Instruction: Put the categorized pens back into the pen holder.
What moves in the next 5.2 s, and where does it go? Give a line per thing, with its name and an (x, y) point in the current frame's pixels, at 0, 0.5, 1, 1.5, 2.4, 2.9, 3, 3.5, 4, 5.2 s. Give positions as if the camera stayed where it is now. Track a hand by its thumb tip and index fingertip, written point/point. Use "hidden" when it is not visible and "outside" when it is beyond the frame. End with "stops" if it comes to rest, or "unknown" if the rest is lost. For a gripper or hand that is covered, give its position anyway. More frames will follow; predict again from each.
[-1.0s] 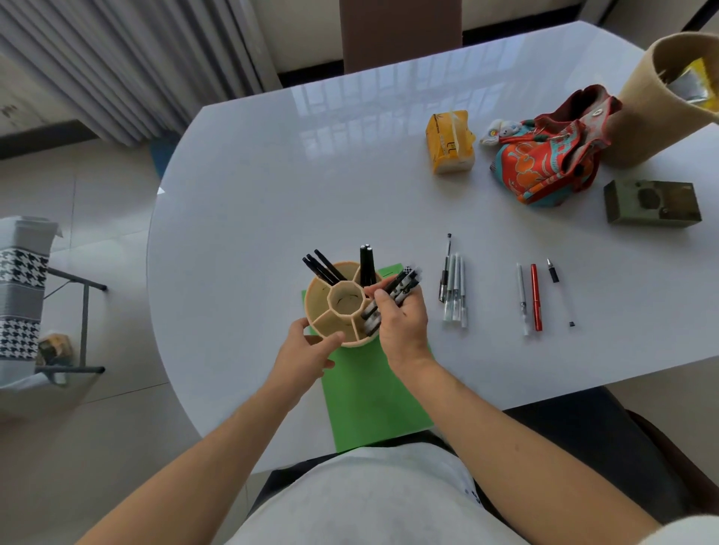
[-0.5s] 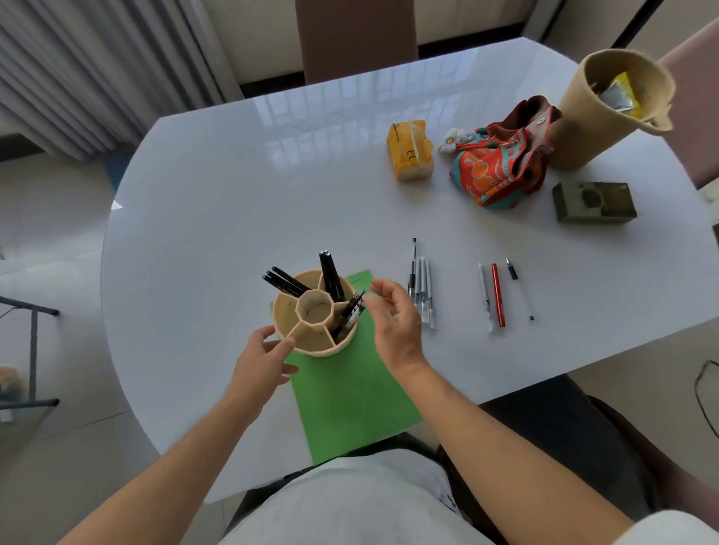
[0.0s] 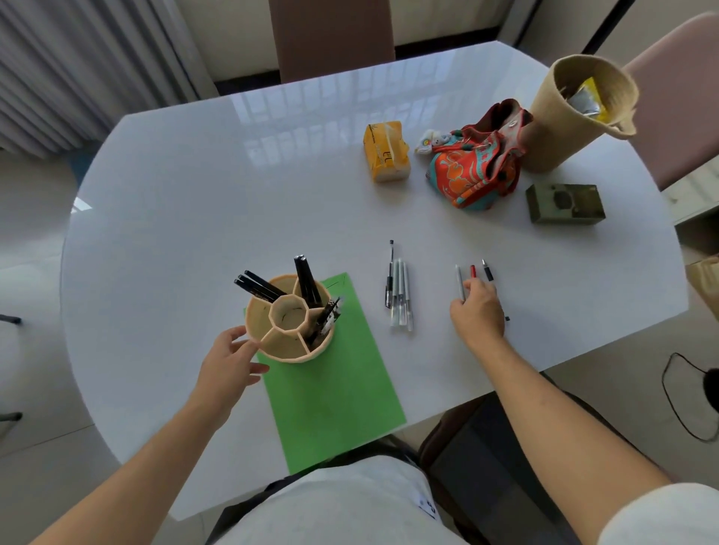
bunch of pale grey pens: (401, 294) (401, 294) (401, 279) (408, 303) (335, 307) (312, 323) (310, 325) (319, 315) stops
pale grey pen: (462, 289) (417, 276) hidden hidden hidden hidden hidden hidden hidden hidden
pale grey pen: hidden hidden hidden hidden (340, 439) (340, 439) (340, 439) (340, 439) (317, 366) hidden
left hand: (256, 336)/(249, 329) (258, 342)/(253, 331) (256, 339)/(251, 329) (257, 334)/(250, 318) (264, 343)/(257, 329) (263, 345)/(257, 331) (264, 345)/(257, 332) (264, 346)/(257, 332) (269, 349)/(258, 335) (275, 353)/(259, 339)
right hand: (463, 302)/(466, 290) (398, 287)/(420, 281) (402, 292)/(417, 278) (396, 291)/(397, 296) (340, 275)/(336, 300) (327, 286)/(328, 299) (331, 288)/(331, 297) (369, 417)/(365, 403) (358, 372)/(361, 367) (389, 280)/(399, 287)

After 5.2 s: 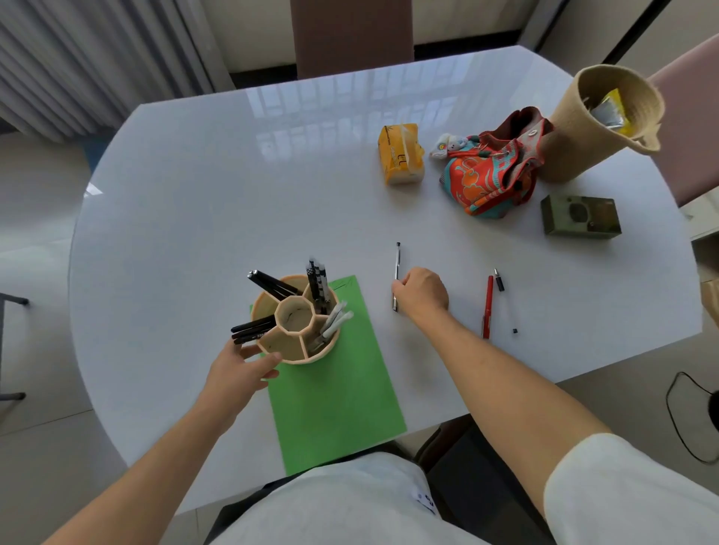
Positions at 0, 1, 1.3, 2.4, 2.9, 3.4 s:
clear pen with black grip: (397, 276) (505, 296) (425, 293) (323, 343) stops
clear pen with black cap: (506, 301) (502, 290) (422, 282) (312, 349) stops
red pen: (488, 307) (488, 307) (488, 307) (488, 307) (465, 301) (329, 300)
left hand: (279, 353)/(264, 339) (272, 359)/(265, 345) (229, 341)/(237, 319) (275, 352)/(264, 335) stops
right hand: (397, 285)/(406, 293) (497, 298)/(509, 315) (413, 302)/(414, 303) (430, 316)/(428, 304) (465, 306)/(463, 317) (330, 304)/(326, 299)

